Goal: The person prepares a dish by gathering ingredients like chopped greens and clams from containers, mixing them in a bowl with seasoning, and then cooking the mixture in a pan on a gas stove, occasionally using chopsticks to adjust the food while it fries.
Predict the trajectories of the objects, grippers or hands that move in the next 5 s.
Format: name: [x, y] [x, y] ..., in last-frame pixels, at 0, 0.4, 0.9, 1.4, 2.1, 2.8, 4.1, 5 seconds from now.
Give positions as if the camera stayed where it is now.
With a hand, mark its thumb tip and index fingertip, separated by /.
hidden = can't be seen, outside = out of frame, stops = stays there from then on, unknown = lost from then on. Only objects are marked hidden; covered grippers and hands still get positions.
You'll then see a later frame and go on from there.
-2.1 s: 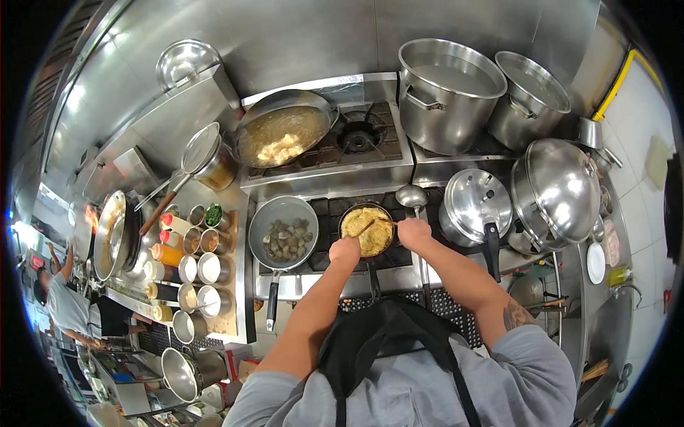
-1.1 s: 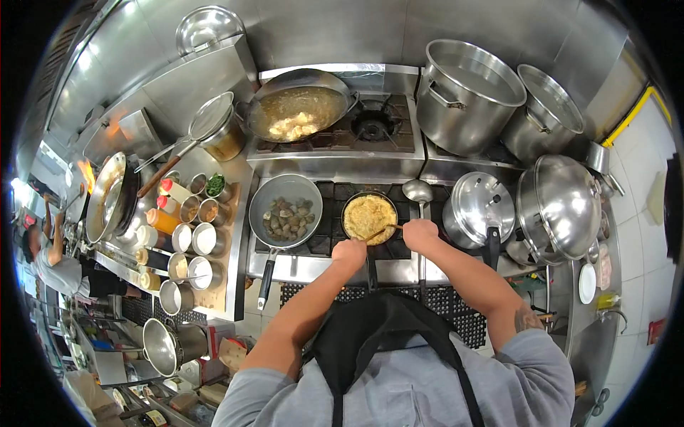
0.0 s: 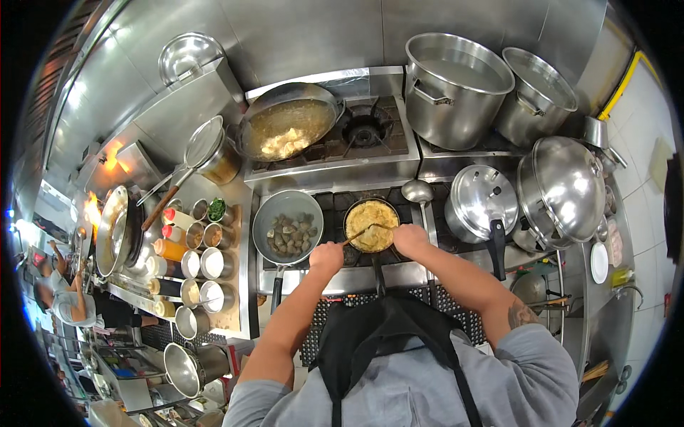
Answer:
wooden chopstick: [355, 236] [350, 228] [361, 225] [361, 217] [358, 240] [346, 239] [341, 229] [358, 245]
wooden chopstick: [385, 227] [373, 224] [386, 222] [388, 216] [390, 232] [377, 239] [362, 225] [386, 245]
left hand: [337, 252]/[335, 252] [338, 242]/[335, 242] [350, 240]/[347, 238] [351, 232]/[349, 232] [343, 252]/[341, 252] [332, 248]/[328, 249] [334, 242]/[331, 242] [346, 253]/[342, 255]
right hand: [398, 238]/[399, 240] [390, 235]/[390, 235] [404, 232]/[405, 232] [403, 226]/[404, 226] [408, 240]/[408, 242] [395, 246]/[396, 247] [381, 240]/[381, 240] [405, 246]/[405, 247]

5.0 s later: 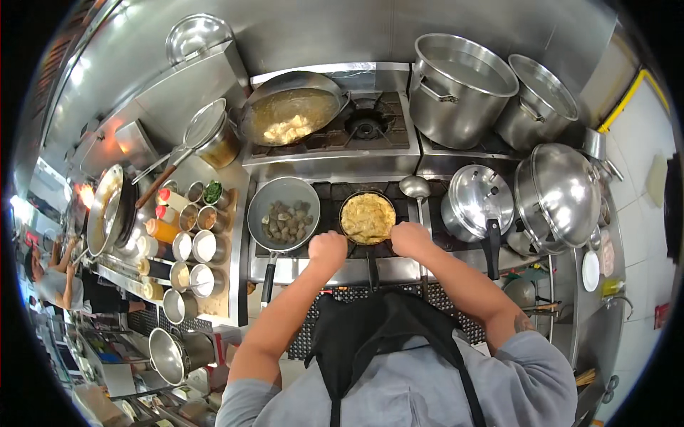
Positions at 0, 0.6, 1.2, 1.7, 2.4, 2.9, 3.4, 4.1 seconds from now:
wooden chopstick: [351, 236] [359, 230] [374, 220] [371, 215] [355, 208] [350, 206] [357, 224] [353, 215]
wooden chopstick: [379, 237] [384, 224] [397, 215] [389, 214] [387, 209] [378, 200] [378, 215] [371, 211]
left hand: [339, 244]/[335, 245] [345, 246]/[343, 246] [358, 236]/[354, 238] [357, 228]/[355, 227] [341, 223]/[341, 221] [342, 221]/[340, 221] [344, 239]/[340, 239] [338, 232]/[335, 232]
right hand: [398, 239]/[398, 240] [404, 230]/[405, 232] [412, 223]/[411, 225] [406, 219]/[406, 222] [401, 216]/[402, 218] [393, 213]/[393, 214] [392, 223]/[392, 224] [387, 220]/[388, 221]

